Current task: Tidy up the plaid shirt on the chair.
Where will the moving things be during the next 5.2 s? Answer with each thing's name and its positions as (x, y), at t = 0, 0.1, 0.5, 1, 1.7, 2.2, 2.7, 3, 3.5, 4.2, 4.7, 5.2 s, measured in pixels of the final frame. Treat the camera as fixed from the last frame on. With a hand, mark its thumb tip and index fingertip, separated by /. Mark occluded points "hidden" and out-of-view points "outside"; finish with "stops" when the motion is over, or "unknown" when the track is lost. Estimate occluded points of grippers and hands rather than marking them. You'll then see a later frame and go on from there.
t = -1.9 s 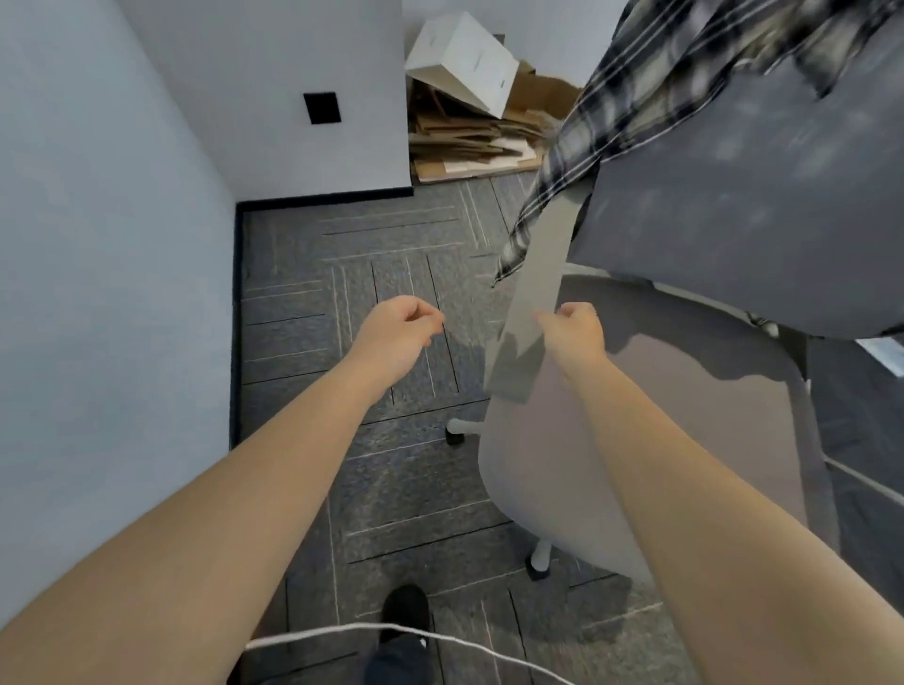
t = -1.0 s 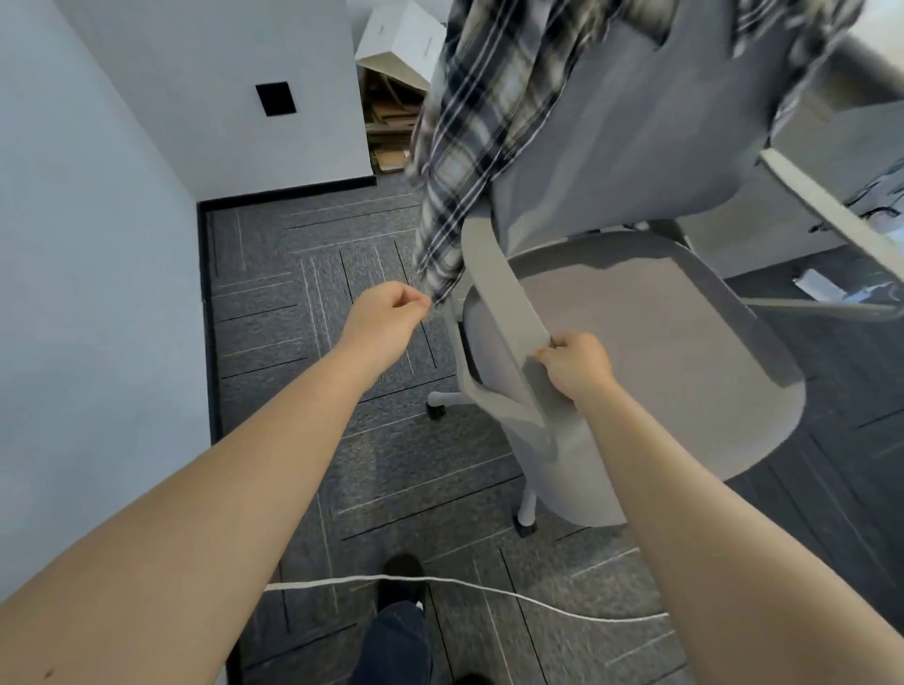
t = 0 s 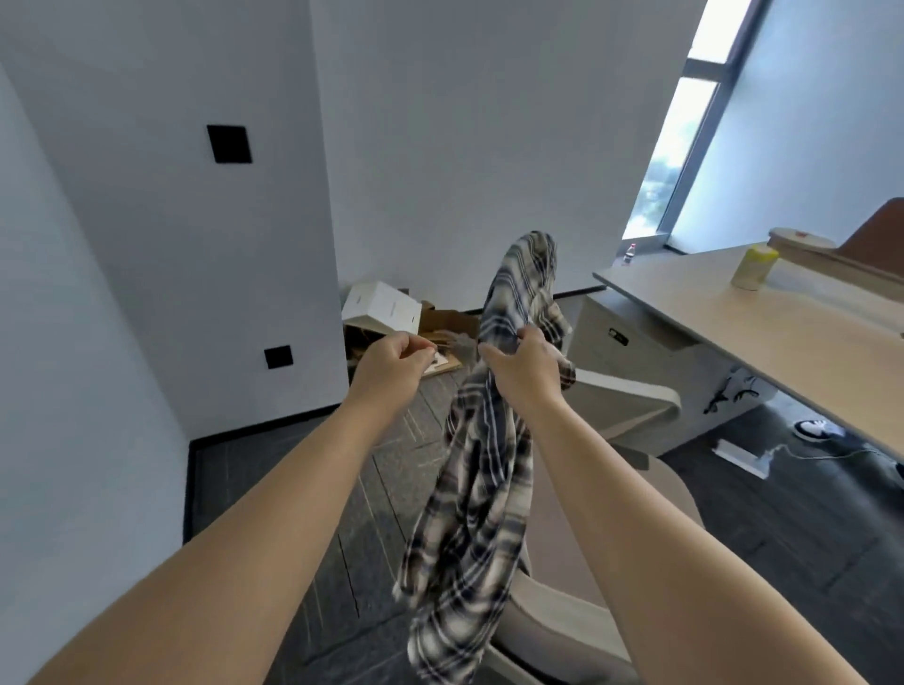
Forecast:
office chair draped with plaid shirt: (523, 480) (508, 464) (509, 454) (550, 483) (643, 522) (720, 560) (814, 562) (849, 530) outside outside outside outside
left hand: (430, 343)/(440, 349) (426, 327)/(436, 332) (454, 323)/(459, 330) (532, 335)/(524, 284) (662, 406)/(595, 358) (721, 435)/(687, 375) (851, 449)/(809, 389) outside/(857, 380) outside outside outside outside
right hand: (482, 340)/(512, 328) (482, 344)/(511, 329) (520, 386)/(521, 364) (547, 367)/(586, 380) (668, 425)/(747, 443) (777, 467)/(862, 489) outside outside outside outside outside outside

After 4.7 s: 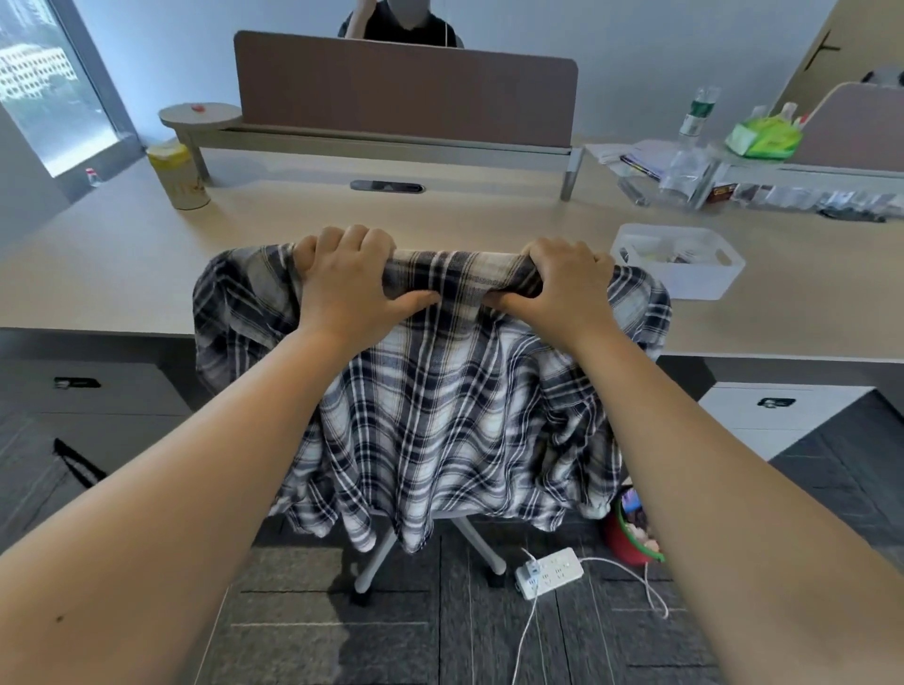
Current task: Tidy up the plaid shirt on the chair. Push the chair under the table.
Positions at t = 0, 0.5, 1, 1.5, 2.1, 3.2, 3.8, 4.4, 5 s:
office chair draped with plaid shirt: (431, 395) (456, 399) stops
left hand: (436, 288)/(385, 251) (652, 361)/(641, 344) outside outside unknown
right hand: (482, 285)/(524, 273) (777, 389)/(768, 400) outside unknown

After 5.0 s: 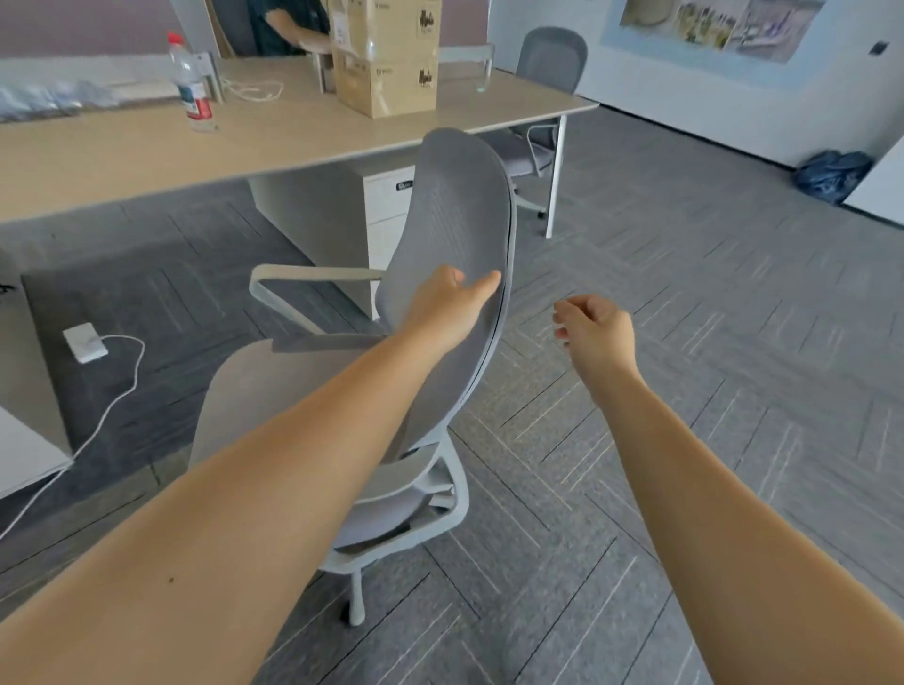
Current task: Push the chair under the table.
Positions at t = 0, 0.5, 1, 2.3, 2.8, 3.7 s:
gray mesh office chair: (388, 360) (399, 399) (389, 396) (315, 355) (263, 309) (200, 235)
left hand: (497, 268)/(454, 288) (488, 281)/(484, 296) (383, 316)/(365, 287) (304, 245)/(217, 248) (218, 183)/(154, 189) (139, 105)/(91, 116)
right hand: (562, 302)/(549, 304) (570, 271)/(556, 275) (518, 253)/(516, 232) (338, 233)/(381, 214) (255, 181)/(296, 165) (173, 106)/(211, 96)

